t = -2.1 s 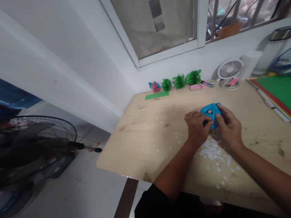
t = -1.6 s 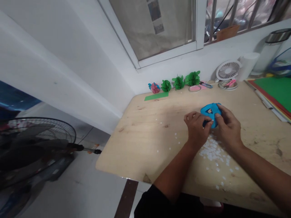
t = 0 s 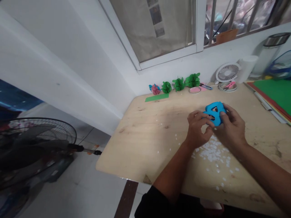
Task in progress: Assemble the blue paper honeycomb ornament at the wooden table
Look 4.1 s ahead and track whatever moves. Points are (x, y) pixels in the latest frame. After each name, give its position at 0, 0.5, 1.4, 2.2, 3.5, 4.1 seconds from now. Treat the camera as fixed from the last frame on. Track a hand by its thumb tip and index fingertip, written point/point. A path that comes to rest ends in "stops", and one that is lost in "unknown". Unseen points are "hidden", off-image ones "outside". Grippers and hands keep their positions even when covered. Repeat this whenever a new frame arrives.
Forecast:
blue paper honeycomb ornament: (215, 113) (213, 114) (211, 114) (211, 115) (205, 120) (205, 121)
left hand: (210, 127)/(213, 129) (216, 126)/(212, 121) (205, 119)/(205, 118) (203, 121)/(208, 115) (200, 116)/(202, 116) (198, 115)/(200, 118)
right hand: (218, 111)/(220, 105) (216, 111)/(218, 106) (215, 112)/(217, 106) (216, 113)/(217, 107) (206, 121)/(204, 112) (205, 123)/(201, 115)

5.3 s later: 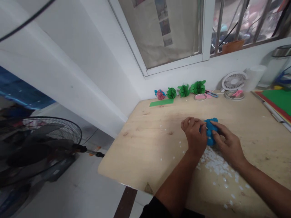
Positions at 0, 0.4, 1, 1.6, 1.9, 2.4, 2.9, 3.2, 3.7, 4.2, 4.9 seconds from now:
blue paper honeycomb ornament: (211, 131) (210, 131) (211, 129) (210, 130) (210, 130) (213, 127) (217, 123) (217, 122) (217, 123) stops
left hand: (202, 124)/(205, 124) (200, 124)/(205, 125) (207, 124)/(207, 123) (203, 124)/(205, 124) (203, 122)/(204, 124) (211, 127)/(212, 128) (216, 130)/(218, 132) (220, 134)/(220, 130) (218, 131)/(219, 131) (217, 130)/(217, 134) (216, 131)/(217, 133)
right hand: (211, 130)/(208, 123) (211, 129)/(209, 122) (214, 128)/(212, 120) (212, 128)/(210, 121) (213, 127)/(211, 121) (217, 124)/(215, 118) (222, 121)/(221, 115) (221, 121)/(221, 115) (219, 122)/(220, 115) (217, 123)/(219, 116) (216, 124)/(218, 117)

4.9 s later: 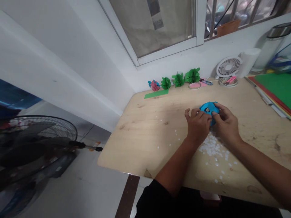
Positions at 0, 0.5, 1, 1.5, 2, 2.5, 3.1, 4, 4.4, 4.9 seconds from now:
left hand: (210, 118)/(211, 120) (210, 118)/(211, 118) (209, 118)/(209, 120) (210, 123)/(211, 124) (207, 121)/(210, 123) (213, 122)/(209, 116) (210, 117)/(207, 114) (201, 114)/(202, 113) (197, 114)/(196, 107) (201, 111)/(200, 104)
right hand: (209, 111)/(212, 105) (211, 110)/(214, 104) (209, 111)/(211, 105) (213, 109)/(216, 104) (214, 109)/(218, 103) (212, 109)/(215, 104) (213, 109)/(216, 103) (211, 109)/(215, 103) (210, 111)/(213, 104) (209, 114)/(211, 104)

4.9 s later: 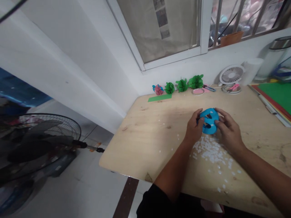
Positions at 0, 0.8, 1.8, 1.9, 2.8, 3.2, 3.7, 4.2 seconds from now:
blue paper honeycomb ornament: (209, 121) (209, 122) (207, 124) (207, 125) (214, 117) (212, 118) (212, 120) (215, 117)
left hand: (204, 117)/(203, 110) (205, 118)/(207, 118) (201, 119)/(203, 121) (200, 118)/(201, 119) (215, 124)/(216, 124) (215, 125)/(214, 124) stops
right hand: (212, 120)/(214, 110) (208, 121)/(207, 113) (206, 123)/(203, 116) (206, 123)/(204, 116) (216, 116)/(216, 109) (214, 116)/(214, 110) (213, 117)/(213, 110) (217, 115)/(218, 109)

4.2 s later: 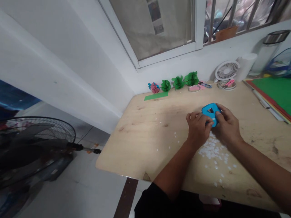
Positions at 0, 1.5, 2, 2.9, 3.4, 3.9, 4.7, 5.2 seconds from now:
blue paper honeycomb ornament: (211, 113) (211, 114) (209, 113) (209, 113) (209, 114) (210, 114) (206, 117) (205, 120)
left hand: (211, 122)/(211, 123) (214, 126)/(210, 121) (206, 120)/(208, 120) (202, 119)/(205, 120) (204, 121)/(205, 113) (201, 121)/(211, 117) (207, 119)/(205, 113) (201, 115)/(202, 115)
right hand: (214, 111)/(214, 106) (213, 110)/(215, 105) (213, 110)/(214, 105) (212, 112)/(214, 106) (213, 113)/(215, 106) (213, 113)/(214, 106) (207, 116)/(207, 108) (205, 118)/(203, 110)

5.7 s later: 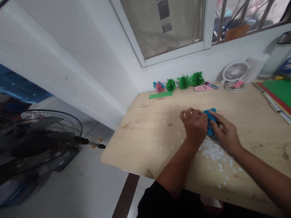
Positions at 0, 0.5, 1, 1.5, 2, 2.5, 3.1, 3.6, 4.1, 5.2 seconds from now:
blue paper honeycomb ornament: (211, 122) (210, 121) (211, 121) (210, 121) (210, 120) (211, 120) (210, 119) (209, 121) (216, 116) (214, 117)
left hand: (205, 115)/(207, 119) (206, 115)/(207, 117) (205, 115)/(207, 116) (204, 115)/(206, 117) (203, 116)/(206, 118) (205, 117)/(207, 118) (204, 118)/(206, 120) (201, 118)/(203, 119) (212, 125)/(216, 129) (214, 123)/(215, 124)

